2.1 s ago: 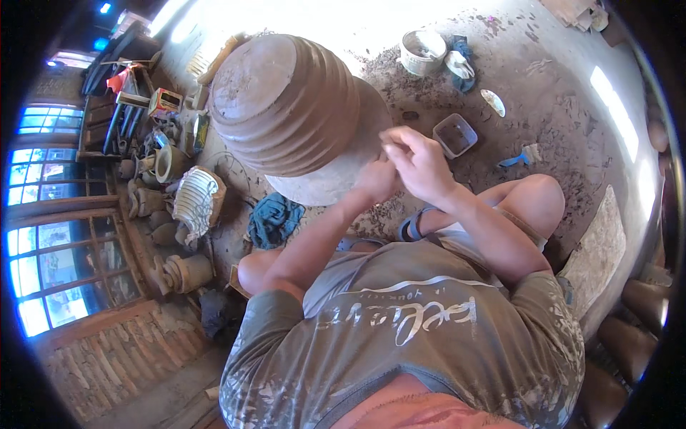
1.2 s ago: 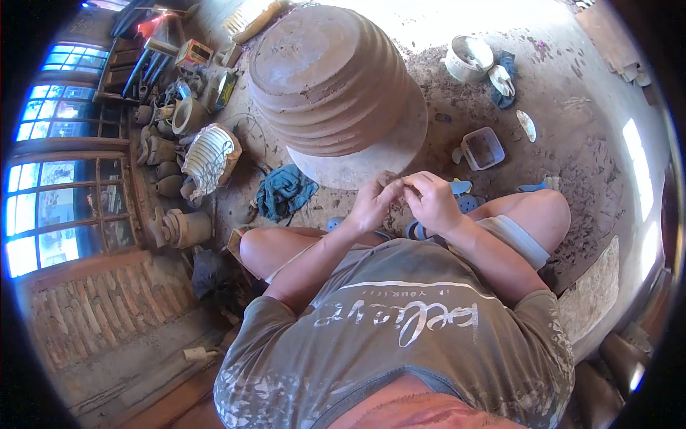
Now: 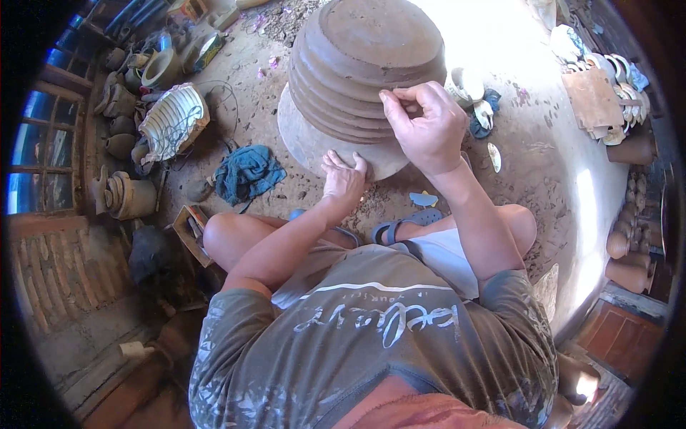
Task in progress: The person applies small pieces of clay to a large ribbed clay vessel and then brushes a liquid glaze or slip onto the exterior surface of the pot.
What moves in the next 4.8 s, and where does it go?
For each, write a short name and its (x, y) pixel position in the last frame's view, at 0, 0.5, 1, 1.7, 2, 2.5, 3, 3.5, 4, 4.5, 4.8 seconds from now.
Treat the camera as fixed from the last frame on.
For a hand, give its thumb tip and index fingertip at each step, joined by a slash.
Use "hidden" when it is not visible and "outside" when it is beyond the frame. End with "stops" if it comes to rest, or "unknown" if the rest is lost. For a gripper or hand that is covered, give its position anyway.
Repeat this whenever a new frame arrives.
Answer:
round pottery turntable: (348, 150) (351, 158) (352, 155) (317, 149) (351, 155) (351, 155) (358, 153) (355, 150) (343, 150) (343, 152) (346, 157)
hand-sized lump of clay: hidden hidden hidden hidden (374, 180) (383, 204) hidden hidden hidden hidden hidden
small pinch of clay: (386, 93) (390, 99) hidden hidden hidden hidden hidden (424, 155) (379, 101) (362, 101) (363, 103)
left hand: (360, 182)/(352, 153) (314, 174)/(319, 143) (330, 177)/(327, 151) (376, 177)/(366, 167) (384, 185)/(368, 186) (385, 181)/(392, 197) (362, 169)/(343, 156) (361, 178)/(353, 163) (377, 170)/(370, 159) (353, 178)/(351, 164) (321, 173)/(322, 161)
right hand: (389, 96)/(402, 101) (393, 101)/(418, 108) (438, 98)/(444, 77) (344, 162)/(338, 139) (398, 177)/(397, 163) (392, 201)/(394, 191) (416, 185)/(410, 182) (427, 161)/(426, 153) (387, 110)/(383, 101) (372, 109)/(369, 101) (374, 112)/(372, 103)

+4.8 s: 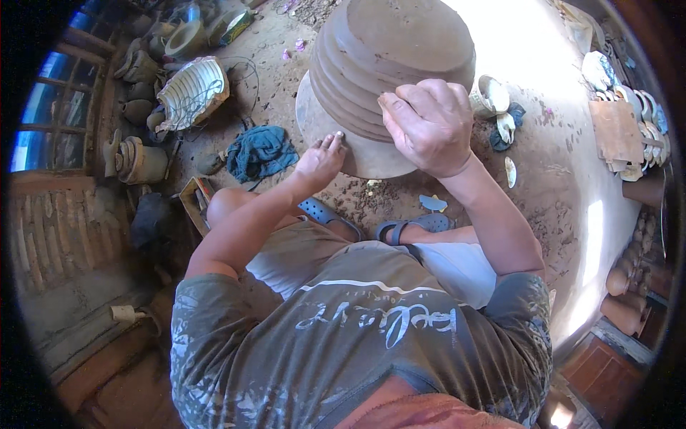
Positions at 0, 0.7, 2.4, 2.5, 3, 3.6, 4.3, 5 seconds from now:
large ribbed clay pot: (390, 64) (383, 66) (371, 60) (398, 61) (394, 65) stops
small pinch of clay: (383, 99) (470, 102) (434, 116) (411, 108) (412, 111) hidden hidden hidden
left hand: (333, 162)/(336, 150) (307, 140)/(310, 137) (412, 187)/(413, 177) (391, 195)/(391, 185) (321, 178)/(311, 164) (368, 172)/(367, 181) (386, 178)/(389, 189) (375, 185)/(359, 165)
right hand: (393, 110)/(391, 100) (472, 104)/(477, 98) (438, 119)/(444, 120) (417, 109)/(435, 118) (416, 113)/(440, 122) (401, 188)/(398, 166) (391, 191)/(390, 179) (446, 167)/(446, 160)

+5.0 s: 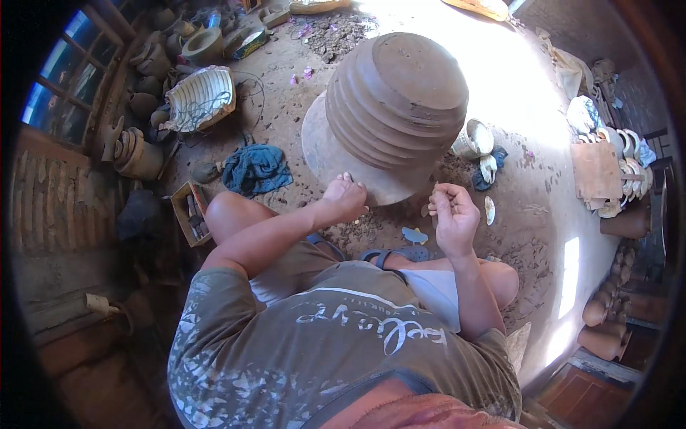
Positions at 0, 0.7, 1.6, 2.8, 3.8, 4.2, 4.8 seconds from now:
small pinch of clay: hidden (405, 115) (428, 126) (410, 123) hidden hidden (432, 149)
left hand: (365, 212)/(351, 191) (380, 205)/(377, 197) (311, 162)/(309, 160) (352, 213)/(352, 205) (423, 212)/(423, 206) (397, 196)/(398, 225) (393, 210)/(378, 196)
right hand: (435, 194)/(435, 189) (409, 123)/(410, 118) (433, 134)/(435, 132) (419, 128)/(415, 122) (420, 187)/(421, 178) (402, 221)/(400, 211) (435, 155)/(436, 150)

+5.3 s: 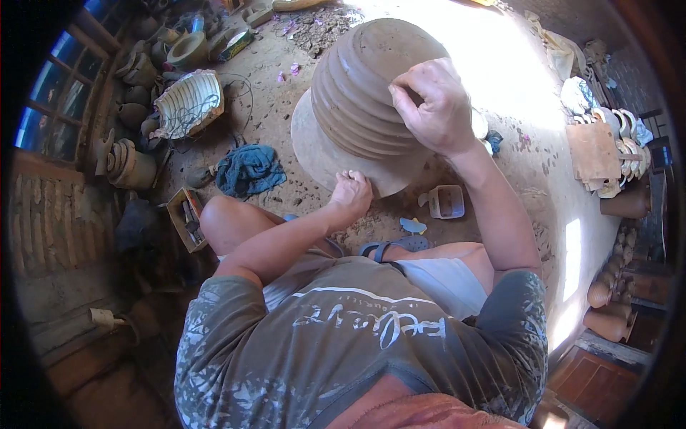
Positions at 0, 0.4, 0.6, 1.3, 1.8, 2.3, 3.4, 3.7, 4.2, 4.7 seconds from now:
hand-sized lump of clay: hidden hidden hidden hidden hidden hidden (370, 217) (374, 212) (299, 122) (330, 92)
small pinch of clay: (392, 86) (396, 91) (404, 96) (429, 100) (397, 90) (382, 75) hidden hidden hidden hidden
left hand: (364, 197)/(357, 181) (326, 167)/(322, 159) (312, 151)/(311, 147) (316, 149)/(316, 138) (365, 203)/(357, 190) (359, 190)/(353, 177) (378, 203)/(376, 222) (382, 197)/(386, 207) (338, 135)/(303, 110) (375, 126)/(318, 58)
right hand: (398, 89)/(400, 89) (402, 95)/(404, 95) (411, 99)/(413, 100) (431, 104)/(435, 100) (404, 93)/(405, 88) (388, 76)/(390, 74) (381, 218)/(378, 204) (383, 211)/(381, 198) (457, 110)/(453, 93) (426, 69)/(433, 54)

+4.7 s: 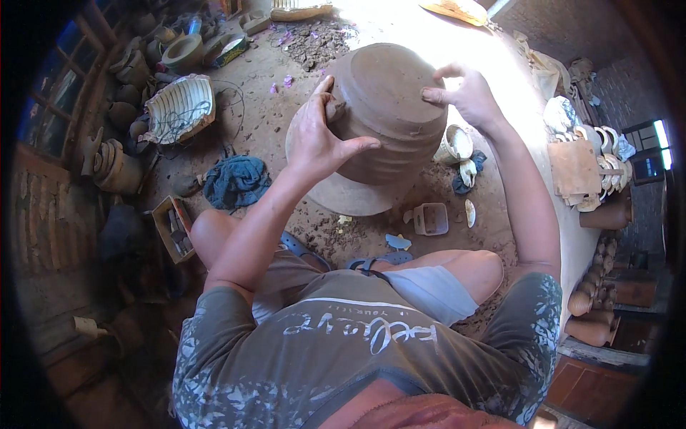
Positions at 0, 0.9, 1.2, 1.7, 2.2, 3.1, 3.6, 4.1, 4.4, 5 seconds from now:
hand-sized lump of clay: (334, 110) (350, 125) (348, 124) (346, 124) (341, 117) (258, 86) (209, 146) (215, 158) (263, 155) hidden
left hand: (376, 146)/(325, 76) (388, 157)/(333, 87) (388, 157)/(329, 91) (388, 157)/(331, 91) (381, 153)/(329, 83) (254, 61)/(253, 67) (224, 131)/(217, 122) (228, 145)/(219, 135) (289, 140)/(266, 144) (289, 193)/(280, 165)
right hand: (426, 94)/(433, 79) (388, 128)/(402, 67) (438, 66)/(438, 59) (447, 114)/(442, 113) (437, 112)/(430, 111) (486, 123)/(488, 122) (439, 205)/(437, 199) (413, 203)/(414, 197) (416, 187)/(418, 182) (420, 178)/(421, 173)

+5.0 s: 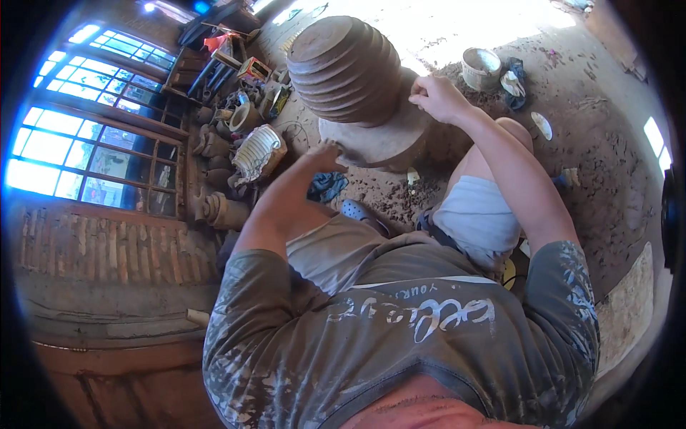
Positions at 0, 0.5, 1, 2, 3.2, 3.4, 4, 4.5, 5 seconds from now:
hand-sized lump of clay: hidden hidden hidden hidden (306, 175) (296, 167) stops
left hand: (347, 172)/(335, 155) (381, 171)/(366, 156) (375, 167)/(362, 152) (392, 175)/(382, 162) (310, 172)/(310, 169) (298, 155)/(300, 167) (301, 161)/(302, 168) (294, 159)/(297, 164) (295, 156)/(298, 166)
right hand: (415, 99)/(417, 95) (403, 110)/(400, 103) (367, 112)/(367, 111) (404, 84)/(408, 83) (490, 103)/(488, 100) (485, 93)/(486, 91) (493, 102)/(496, 103) stops

